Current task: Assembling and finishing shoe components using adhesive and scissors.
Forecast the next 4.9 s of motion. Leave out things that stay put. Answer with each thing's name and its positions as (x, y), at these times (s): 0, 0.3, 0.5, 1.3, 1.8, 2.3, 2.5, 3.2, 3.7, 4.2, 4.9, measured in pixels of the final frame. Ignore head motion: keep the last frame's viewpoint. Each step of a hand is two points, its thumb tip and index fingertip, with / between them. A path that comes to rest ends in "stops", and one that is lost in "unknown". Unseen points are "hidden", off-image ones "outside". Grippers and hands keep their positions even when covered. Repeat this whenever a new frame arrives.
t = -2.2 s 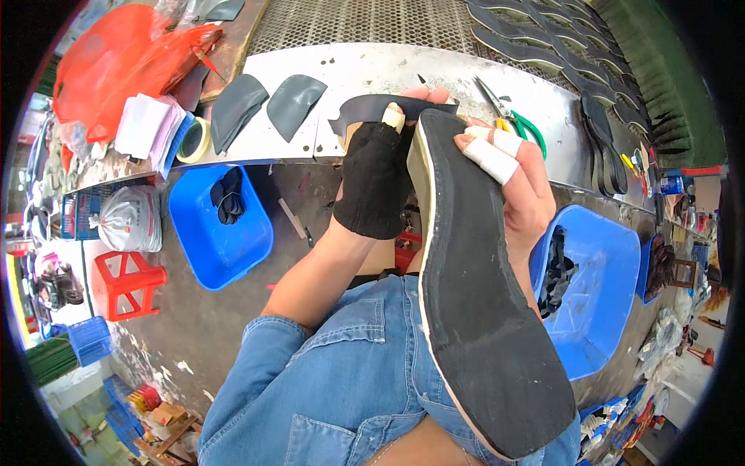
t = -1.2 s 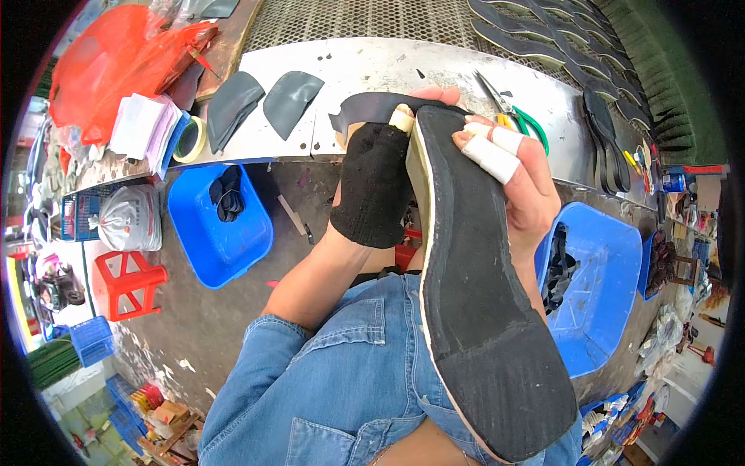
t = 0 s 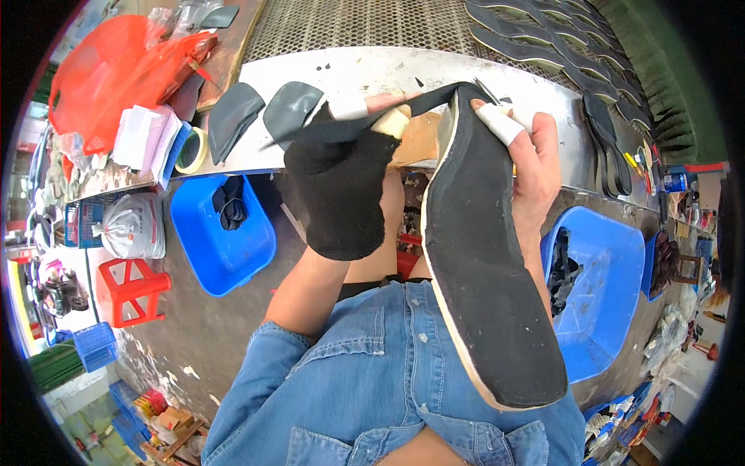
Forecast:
black shoe insole with cream and olive underside: (483, 250) (479, 250) (477, 247) (476, 214) (515, 199) (475, 216) (477, 218) (508, 159) (518, 140) (509, 138) (435, 110)
long black leather edge strip: (384, 114) (389, 140) (392, 159) (423, 151) (394, 101) (407, 127) (427, 134) (445, 118) (450, 111) (463, 117) (462, 230)
left hand: (396, 124)/(393, 106) (417, 135)/(421, 104) (423, 144)/(435, 114) (397, 177)/(393, 153) (334, 115)/(324, 106) (370, 160)/(352, 131) (387, 172)/(373, 148) (397, 159)/(387, 121) (406, 163)/(404, 99) (421, 129)/(435, 102) (431, 181)/(429, 103)
right hand: (482, 153)/(484, 109) (482, 151)/(482, 109) (480, 148)/(477, 108) (500, 155)/(495, 123) (485, 139)/(484, 107) (491, 154)/(481, 115) (491, 152)/(480, 111) (438, 159)/(467, 109) (427, 165)/(438, 135) (425, 189)/(435, 136) (460, 203)/(444, 140)

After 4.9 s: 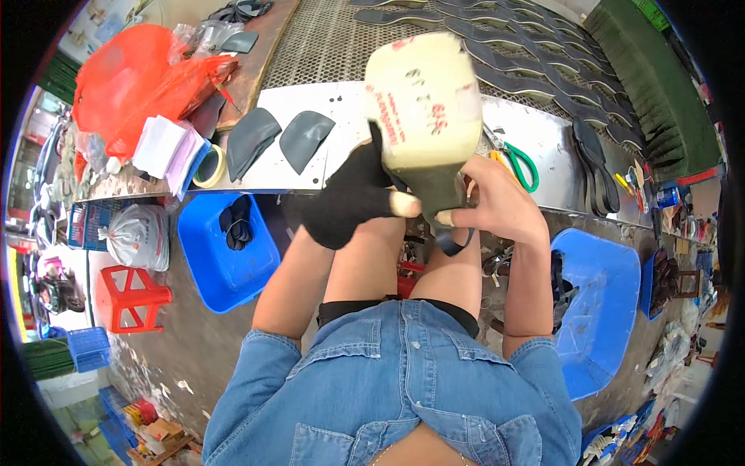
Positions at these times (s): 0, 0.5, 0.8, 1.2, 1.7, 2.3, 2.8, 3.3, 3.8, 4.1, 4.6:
black shoe insole with cream and olive underside: (428, 140) (348, 224) (356, 262) (382, 256) (409, 268) (447, 259) (442, 225) (443, 217) (437, 210) (370, 187) (361, 169)
long black leather edge strip: (452, 242) (443, 128) (463, 139) (474, 131) (481, 132) (486, 145) (463, 141) (453, 137) (450, 134) (439, 138) (395, 166)
left hand: (423, 198)/(423, 134) (403, 192)/(397, 159) (413, 216)/(407, 181) (439, 231)/(429, 194) (441, 222)/(447, 196) (450, 208)/(456, 176) (433, 176)/(438, 144) (431, 178)/(432, 141) (423, 164)/(426, 132) (415, 153)/(416, 133) (410, 160)/(405, 141)
right hand: (451, 220)/(437, 166) (456, 206)/(422, 178) (495, 157)/(472, 118) (506, 138)/(496, 133) (499, 144)/(504, 137) (492, 165)/(499, 146) (488, 199)/(494, 173) (500, 212)/(498, 184) (493, 218)/(481, 183) (494, 233)/(493, 190) (400, 219)/(424, 147)

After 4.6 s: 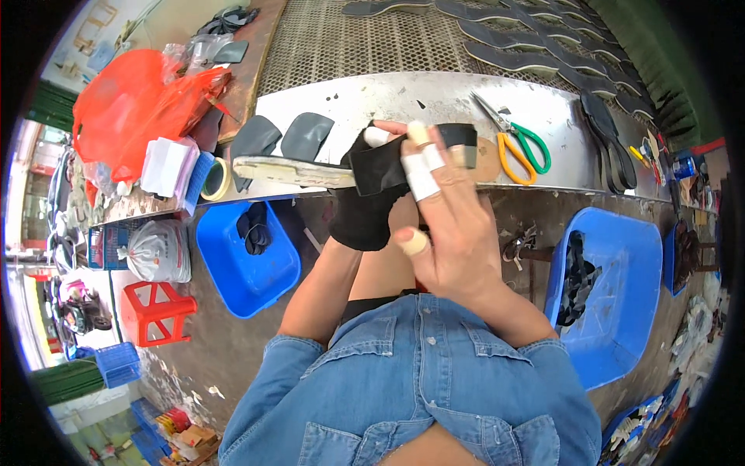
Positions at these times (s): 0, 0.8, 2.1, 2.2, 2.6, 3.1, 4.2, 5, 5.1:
black shoe insole with cream and olive underside: (355, 172) (359, 157) (414, 168) (403, 168) (407, 178) (390, 173) (427, 171) (446, 165) (446, 165)
long black leather edge strip: (390, 165) (401, 173) (439, 164) (424, 164) (408, 173) (386, 162) (443, 149) (470, 118) (468, 118)
left hand: (408, 155)/(401, 136) (419, 165)/(417, 141) (412, 137)/(406, 118) (395, 137)/(401, 121) (406, 152)/(419, 127) (370, 130)/(419, 98) (421, 137)/(398, 125) (422, 159)/(423, 177) (426, 167)/(415, 181)
right hand: (396, 224)/(416, 142) (418, 171)/(411, 145) (453, 172)/(441, 170) (441, 174)/(434, 168) (411, 186)/(420, 152) (386, 208)/(415, 133) (440, 164)/(439, 179) (458, 155)/(455, 156) (456, 159)/(454, 161)

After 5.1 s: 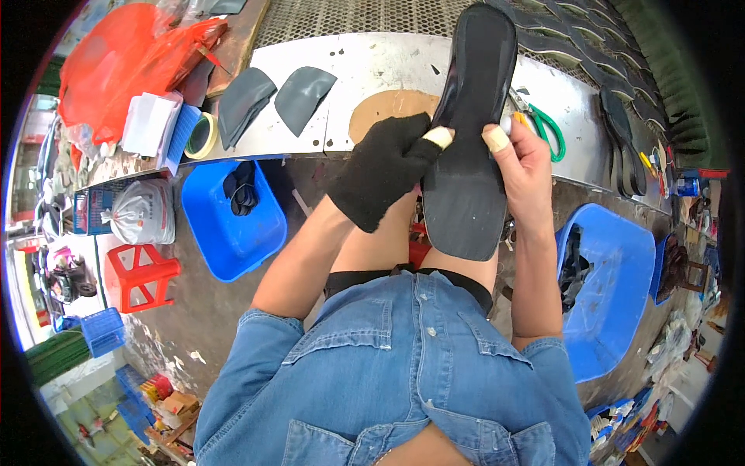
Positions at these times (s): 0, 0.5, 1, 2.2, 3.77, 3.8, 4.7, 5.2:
black shoe insole with cream and olive underside: (471, 137) (454, 158) (451, 177) (430, 195) (472, 169) (474, 171) (457, 153) (434, 152)
long black leather edge strip: (504, 91) (490, 114) (502, 116) (501, 157) (503, 107) (508, 104) (490, 100) (450, 72)
left hand: (449, 136)/(433, 150) (434, 87)/(437, 85) (459, 99)/(458, 96) (458, 182)/(452, 140) (444, 102)/(436, 118) (447, 109)/(439, 126) (444, 146)/(444, 103) (458, 176)/(447, 120)
right hand: (484, 133)/(480, 135) (469, 169)/(472, 173) (480, 144)/(475, 136) (504, 128)/(490, 148) (482, 135)/(484, 115) (487, 131)/(488, 114) (471, 158)/(468, 151) (489, 136)/(472, 124)

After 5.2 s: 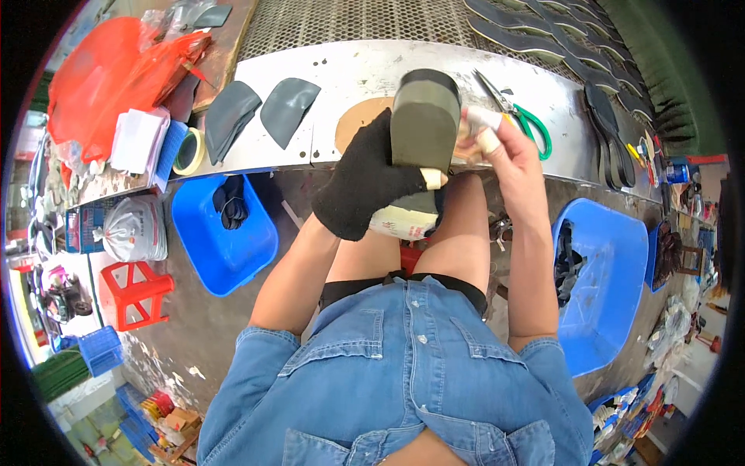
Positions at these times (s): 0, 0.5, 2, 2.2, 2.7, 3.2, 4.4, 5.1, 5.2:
black shoe insole with cream and olive underside: (419, 157) (419, 171) (442, 152) (427, 146) (433, 145) (447, 162) (440, 99) (431, 102) (431, 102)
long black leather edge strip: (431, 77) (442, 160) (476, 132) (456, 122) (465, 137) (478, 160) (457, 106) stops
dark gray leather toe cover: (289, 110) (289, 110) (289, 110) (289, 110) (289, 110) (289, 110) (295, 104) (361, 153) (341, 141)
left hand: (443, 180)/(430, 125) (406, 116)/(432, 132) (435, 164)/(434, 149) (418, 147)/(422, 139) (425, 158)/(426, 143) (430, 181)/(430, 148) (280, 117)/(261, 111) (345, 161)/(359, 135) (328, 153)/(339, 133)
right hand: (473, 138)/(455, 128) (448, 175)/(434, 173) (493, 141)/(467, 130) (464, 167)/(450, 168) (452, 200)/(450, 184) (503, 146)/(497, 116) (484, 147)/(482, 113) (405, 182)/(403, 152) (430, 145)/(440, 121)

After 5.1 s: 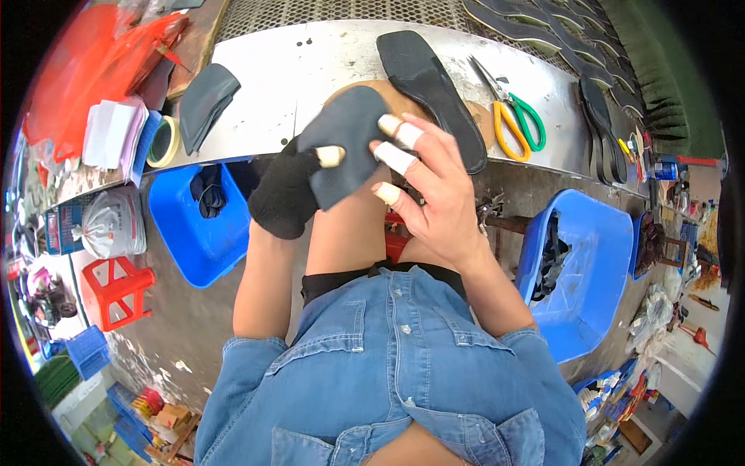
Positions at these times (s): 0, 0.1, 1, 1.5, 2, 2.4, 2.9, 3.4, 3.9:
black shoe insole with cream and olive underside: (436, 96) (436, 96) (441, 83) (412, 156) (403, 162) (425, 149) (432, 152) (428, 140) (432, 144)
long black leather edge strip: (454, 99) (455, 99) (461, 97) (396, 205) (387, 204) (399, 200) (413, 201) (417, 172) (436, 184)
dark gray leather toe cover: (347, 142) (324, 128) (307, 91) (359, 98) (377, 101) (407, 95) (422, 97) (384, 82) (391, 83)
left hand: (331, 152)/(344, 122) (311, 144)/(322, 120) (269, 79)/(297, 68) (288, 56)/(373, 59) (300, 63)/(381, 73) (284, 71)/(355, 74) (402, 174)/(406, 147) (385, 131)/(398, 125) (393, 116)/(407, 114)
right hand: (397, 175)/(396, 143) (424, 135)/(435, 109) (457, 112)/(459, 98) (452, 165)/(435, 142) (440, 163)/(425, 140) (448, 154)/(433, 131) (465, 153)/(451, 132) (460, 184)/(429, 159) (461, 170)/(411, 171)

